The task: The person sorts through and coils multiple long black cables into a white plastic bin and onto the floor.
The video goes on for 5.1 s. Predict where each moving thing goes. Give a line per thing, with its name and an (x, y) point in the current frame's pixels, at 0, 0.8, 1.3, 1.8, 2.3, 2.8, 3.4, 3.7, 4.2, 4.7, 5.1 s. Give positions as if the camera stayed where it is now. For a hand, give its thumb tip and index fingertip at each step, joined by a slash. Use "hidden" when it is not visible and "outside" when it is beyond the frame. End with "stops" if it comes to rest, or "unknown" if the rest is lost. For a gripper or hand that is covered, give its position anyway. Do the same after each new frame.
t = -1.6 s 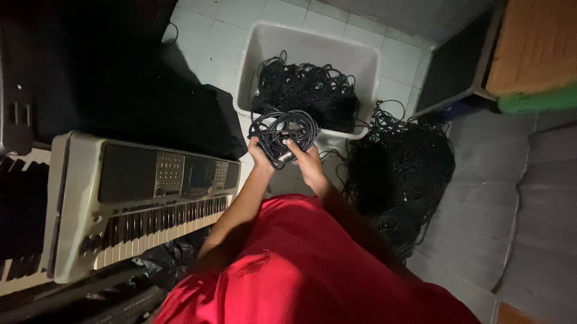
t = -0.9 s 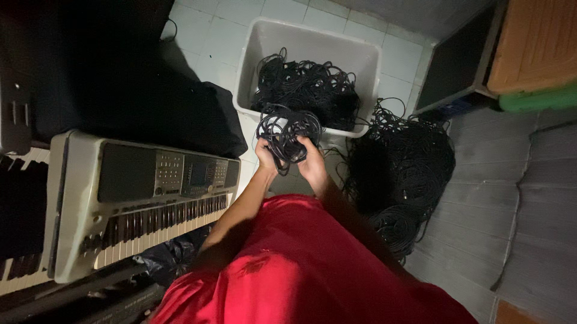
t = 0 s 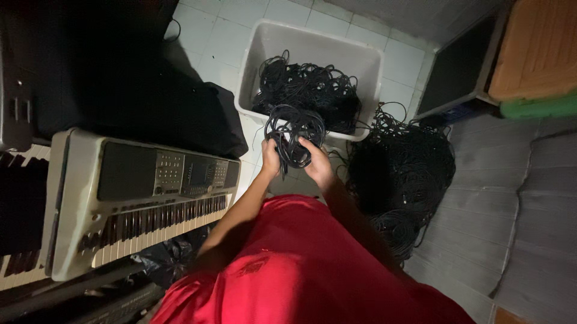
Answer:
coiled black cable: (294, 135) (301, 141) (288, 147) (291, 147) (293, 145) (320, 130) (294, 161) (296, 162) (295, 159) (297, 147) (305, 147)
left hand: (274, 140)/(281, 138) (264, 138)/(276, 132) (257, 136)/(267, 144) (266, 123)/(270, 120) (299, 146)/(303, 135) (305, 171)/(299, 170) (310, 130)/(303, 124) (305, 130)/(309, 126) (290, 123)/(303, 132) (259, 126)/(300, 127) (300, 151)/(305, 127)
right hand: (302, 139)/(298, 135) (310, 145)/(310, 141) (297, 154)/(294, 147) (303, 150)/(298, 146) (304, 148)/(302, 144) (322, 135)/(321, 130) (309, 162)/(304, 160) (316, 164)/(310, 163) (312, 159)/(309, 160) (312, 145)/(308, 143) (314, 146)/(310, 140)

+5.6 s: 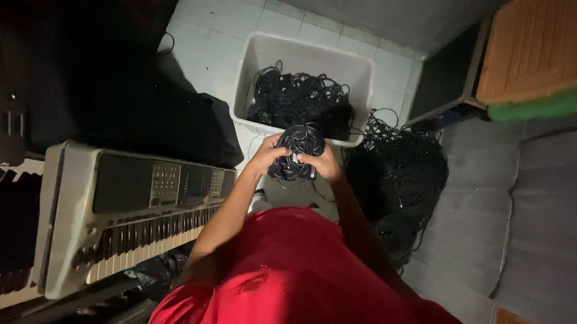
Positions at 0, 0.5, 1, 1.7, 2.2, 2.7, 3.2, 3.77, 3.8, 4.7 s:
coiled black cable: (298, 153) (296, 156) (292, 144) (276, 120) (276, 93) (265, 89) (264, 100) (261, 111) (261, 112) hidden
left hand: (289, 152)/(297, 139) (288, 155)/(295, 150) (261, 135)/(284, 140) (263, 119)/(263, 113) (266, 91)/(264, 88) (258, 95)/(257, 97) (257, 103)/(253, 104) (261, 114)/(253, 108) (261, 115)/(252, 109) (268, 121)/(263, 113)
right hand: (299, 157)/(298, 144) (299, 155)/(297, 148) (302, 140)/(300, 135) (281, 120)/(282, 118) (285, 88)/(286, 83) (270, 78)/(274, 81) (268, 96)/(275, 95) (266, 115)/(269, 104) (266, 117)/(269, 105) (280, 115)/(287, 103)

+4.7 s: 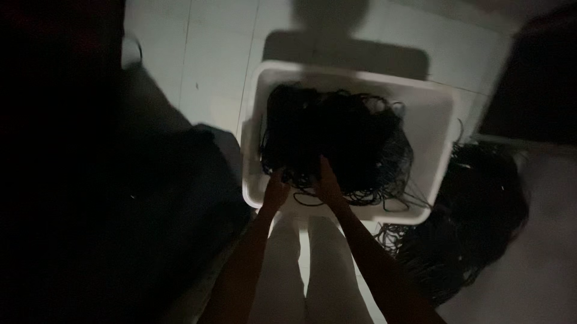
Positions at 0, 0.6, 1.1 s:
left hand: (292, 179)/(284, 164) (351, 253)/(357, 234) outside
right hand: (309, 174)/(319, 154) (379, 277)/(407, 266) outside

